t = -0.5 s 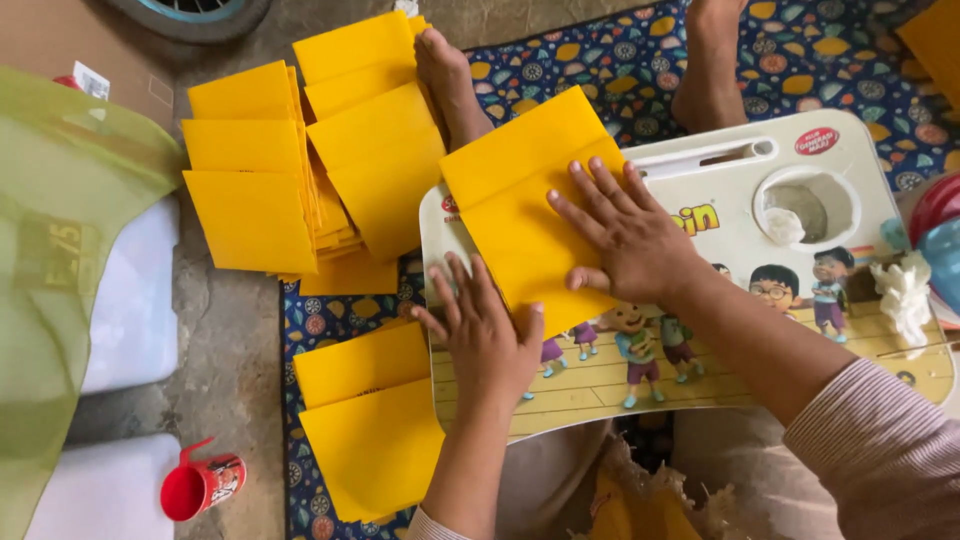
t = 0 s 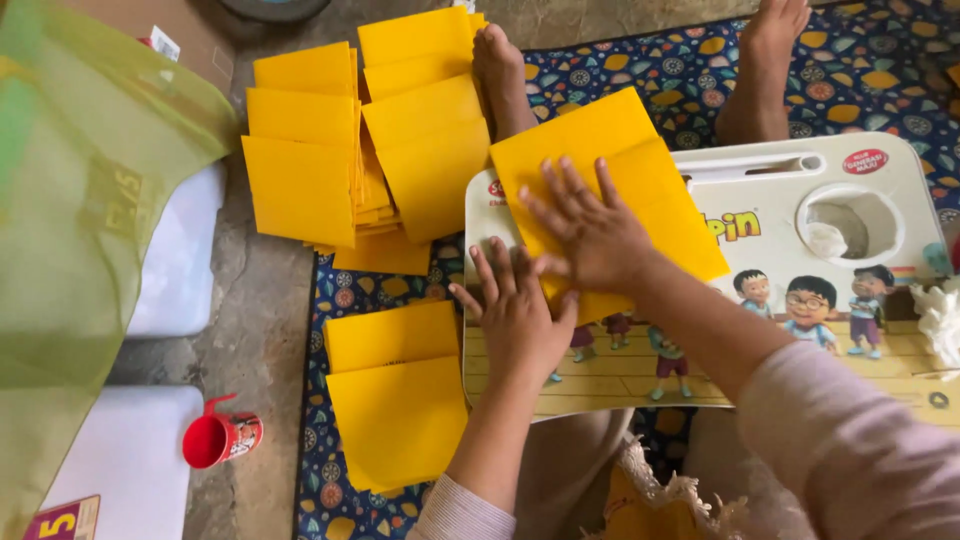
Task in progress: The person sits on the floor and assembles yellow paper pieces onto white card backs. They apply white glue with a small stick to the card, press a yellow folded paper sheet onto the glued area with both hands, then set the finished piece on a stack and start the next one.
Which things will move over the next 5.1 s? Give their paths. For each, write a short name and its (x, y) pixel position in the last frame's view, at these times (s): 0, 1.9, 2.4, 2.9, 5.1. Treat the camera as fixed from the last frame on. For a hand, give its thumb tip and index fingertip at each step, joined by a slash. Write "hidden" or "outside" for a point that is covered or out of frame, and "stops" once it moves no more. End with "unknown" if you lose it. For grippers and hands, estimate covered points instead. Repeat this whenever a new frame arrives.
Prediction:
left hand: (574, 297)/(522, 250) (445, 321)/(435, 250) (583, 308)/(556, 264) (579, 290)/(535, 254) (563, 508)/(569, 494)
right hand: (530, 275)/(528, 199) (484, 309)/(475, 232) (595, 212)/(585, 138) (716, 126)/(692, 96) (691, 481)/(676, 459)

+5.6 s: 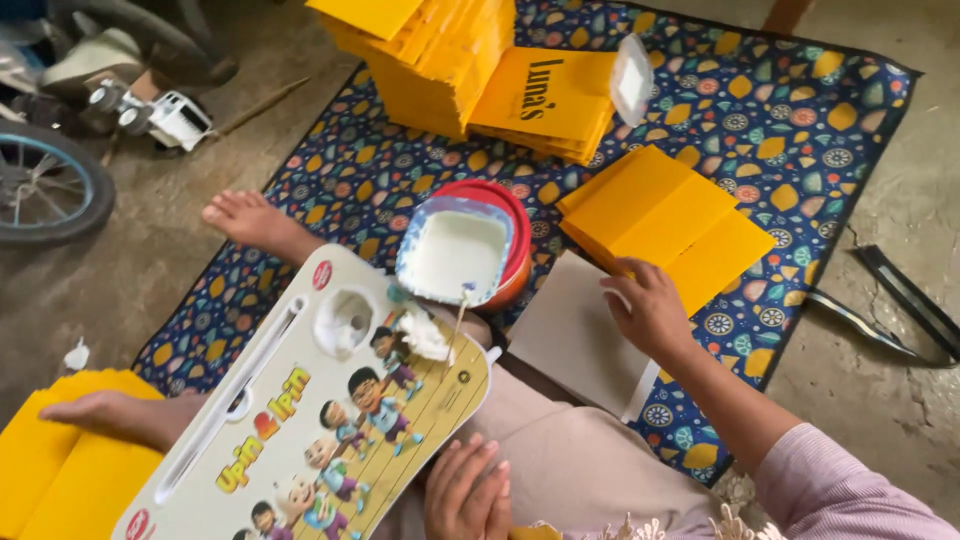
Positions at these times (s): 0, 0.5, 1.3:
yellow folded paper sheet: (670, 228) (659, 243) (622, 411)
left hand: (502, 488)/(505, 472) (553, 431)/(558, 414) (545, 402)/(582, 381)
right hand: (610, 300)/(602, 286) (613, 279)/(629, 239) (655, 500)/(638, 479)

